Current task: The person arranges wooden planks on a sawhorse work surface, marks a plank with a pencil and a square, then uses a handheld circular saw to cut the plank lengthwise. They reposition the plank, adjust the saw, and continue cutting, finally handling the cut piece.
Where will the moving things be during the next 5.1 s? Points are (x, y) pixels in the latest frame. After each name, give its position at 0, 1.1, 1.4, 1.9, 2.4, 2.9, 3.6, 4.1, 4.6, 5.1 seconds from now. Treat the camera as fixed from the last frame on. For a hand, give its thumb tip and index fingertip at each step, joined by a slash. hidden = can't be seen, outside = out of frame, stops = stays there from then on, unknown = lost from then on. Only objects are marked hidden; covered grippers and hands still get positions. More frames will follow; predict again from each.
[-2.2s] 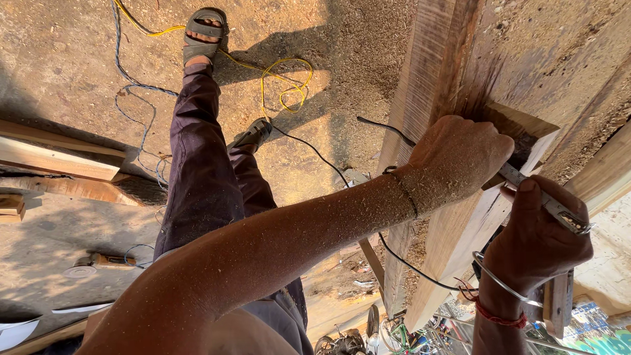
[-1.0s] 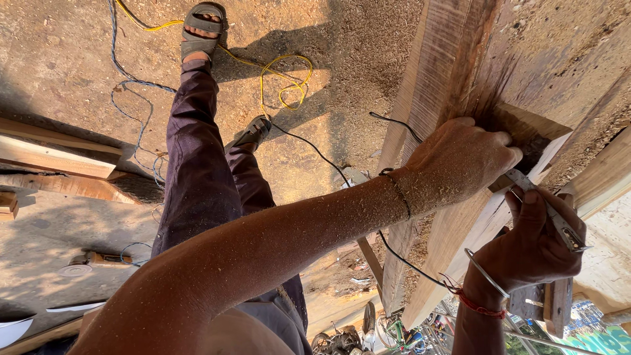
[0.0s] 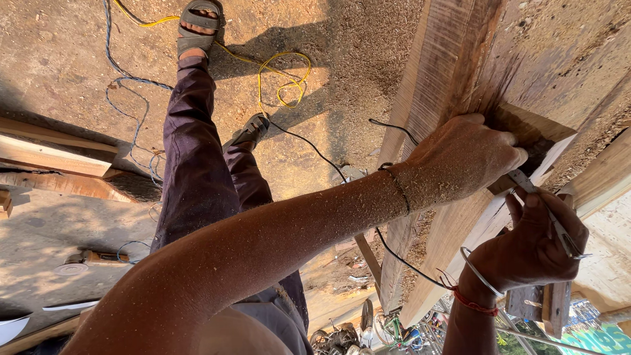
blue tape measure: (544, 212) (549, 211) (548, 211) (549, 209) (550, 210) (549, 211) (547, 210) (548, 211) (540, 205) (519, 222)
left hand: (504, 169)/(494, 165) (502, 168)/(498, 163) (502, 168)/(500, 164) (504, 169)/(500, 164) (504, 168)/(498, 165) (504, 169)/(498, 165) (504, 170)/(499, 166) (502, 167)/(493, 166) (488, 160)/(484, 159) (496, 225)/(496, 211)
right hand: (541, 194)/(543, 196) (545, 194)/(549, 197) (544, 192)/(546, 195) (546, 191)/(548, 195) (546, 193)/(548, 196) (547, 195)/(547, 197) (544, 196)/(543, 197) (544, 196)/(544, 196) (534, 191)/(534, 191) (504, 231)/(508, 203)

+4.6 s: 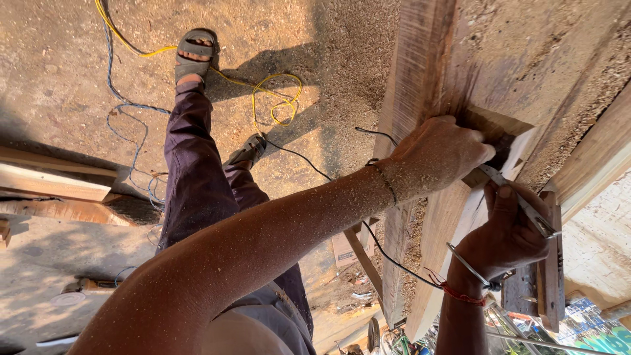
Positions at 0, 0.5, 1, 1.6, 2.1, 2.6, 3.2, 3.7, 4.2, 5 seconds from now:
blue tape measure: (517, 198) (497, 213) (551, 260) outside outside hidden hidden hidden hidden hidden
handheld circular saw with wooden guide: (534, 279) (534, 279) (534, 279) (534, 279) (534, 279) (534, 279) (521, 251) (549, 241) (556, 238) (559, 240)
left hand: (468, 161)/(464, 160) (476, 217)/(475, 204) (622, 246)/(592, 247) outside (543, 207)/(526, 198) (590, 226)/(573, 212) (464, 268)/(518, 261) (490, 245)/(548, 239) (505, 231)/(551, 211) (508, 227)/(554, 210)
right hand: (510, 185)/(510, 185) (484, 222)/(486, 197) (554, 270)/(578, 239) outside outside (581, 295)/(581, 291) (433, 230)/(433, 230) (472, 213)/(455, 207) (491, 223)/(466, 208) (500, 230)/(477, 205)

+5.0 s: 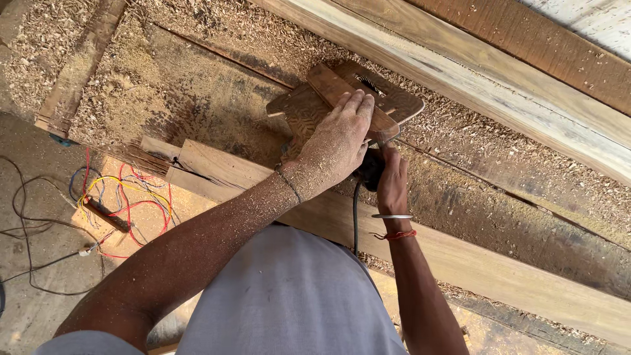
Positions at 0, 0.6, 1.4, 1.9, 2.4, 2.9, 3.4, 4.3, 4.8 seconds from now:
handheld circular saw with wooden guide: (347, 118) (345, 118) (340, 116) (349, 125) (293, 103) (201, 236) outside (54, 207) (68, 171)
left hand: (364, 143)/(366, 94) (363, 144)/(365, 94) (367, 153)/(355, 100) (351, 205)/(364, 151) (236, 192)/(251, 141) (184, 221)/(184, 207) (221, 170)/(234, 166) (293, 203)/(295, 195) (295, 204)/(303, 200)
right hand: (392, 147)/(374, 148) (390, 148)/(369, 160) (402, 163)/(377, 169) (406, 173)/(389, 174) (387, 193)/(379, 191) outside/(320, 310) outside (51, 285)/(88, 262) (78, 255)/(98, 239)

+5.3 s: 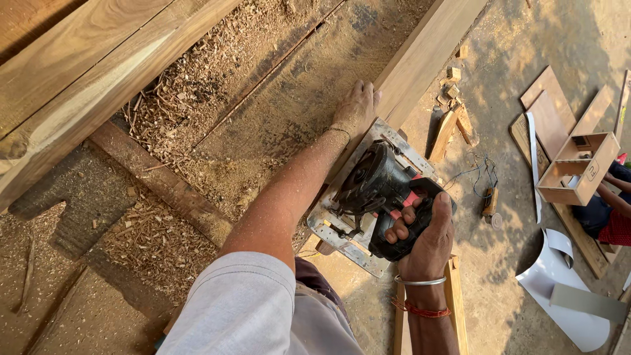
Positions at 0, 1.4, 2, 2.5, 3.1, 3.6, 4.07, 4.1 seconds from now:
handheld circular saw with wooden guide: (380, 197) (430, 138) (434, 119) (441, 105) (452, 89) (461, 76) (468, 60) (468, 59)
left hand: (385, 88)/(373, 86) (366, 93)/(358, 97) (365, 92)/(358, 94) (369, 91)/(363, 88) (369, 93)/(362, 89) (369, 94)/(355, 78) (361, 96)/(347, 89) (361, 96)/(346, 89)
right hand: (447, 196)/(419, 204) (476, 115)/(448, 128) (486, 88)/(457, 106) (502, 73)/(473, 92) (521, 47)/(489, 69) (529, 27)/(496, 51) (539, 4)/(505, 30) (540, 2)/(505, 28)

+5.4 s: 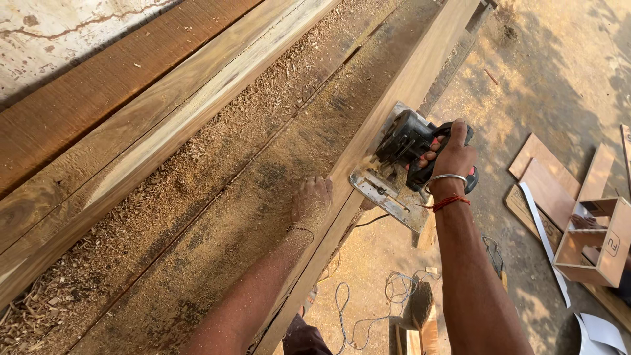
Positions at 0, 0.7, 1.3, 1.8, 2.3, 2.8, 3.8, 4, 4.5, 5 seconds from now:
handheld circular saw with wooden guide: (412, 160) (425, 133) (434, 117) (443, 102) (452, 87) (459, 72) (473, 48) (474, 45) (478, 35) (481, 24)
left hand: (333, 175)/(321, 178) (323, 180)/(315, 185) (318, 183)/(309, 190) (318, 186)/(305, 192) (370, 122)/(360, 128) (370, 121)/(360, 126) (386, 87)/(377, 97) (385, 88)/(376, 98) (383, 88)/(373, 95) (379, 88)/(369, 99)
right hand: (464, 118)/(441, 138) (474, 85)/(453, 108) (482, 64)/(461, 85) (490, 48)/(469, 70) (505, 40)/(483, 62) (510, 27)/(490, 47) outside/(502, 19) outside/(503, 15) outside/(506, 6) outside

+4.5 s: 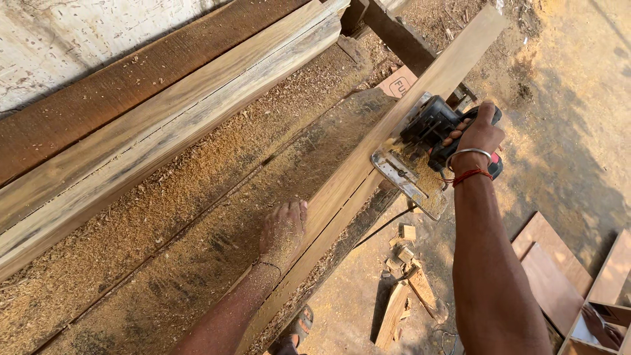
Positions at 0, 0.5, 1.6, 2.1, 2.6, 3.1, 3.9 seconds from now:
handheld circular saw with wooden guide: (434, 148) (442, 132) (464, 104) (472, 91) (470, 76) (478, 67) (484, 53)
left hand: (304, 205)/(297, 206) (298, 205)/(291, 210) (311, 210)/(302, 204) (392, 124)/(383, 128) (389, 126)/(378, 127) (385, 128)/(376, 129) (383, 130)/(373, 127)
right hand: (492, 100)/(470, 120) (500, 78)/(479, 99) (521, 55)/(502, 74) (533, 45)/(512, 67) (529, 29)/(509, 50) (537, 16)/(516, 36) outside/(524, 19)

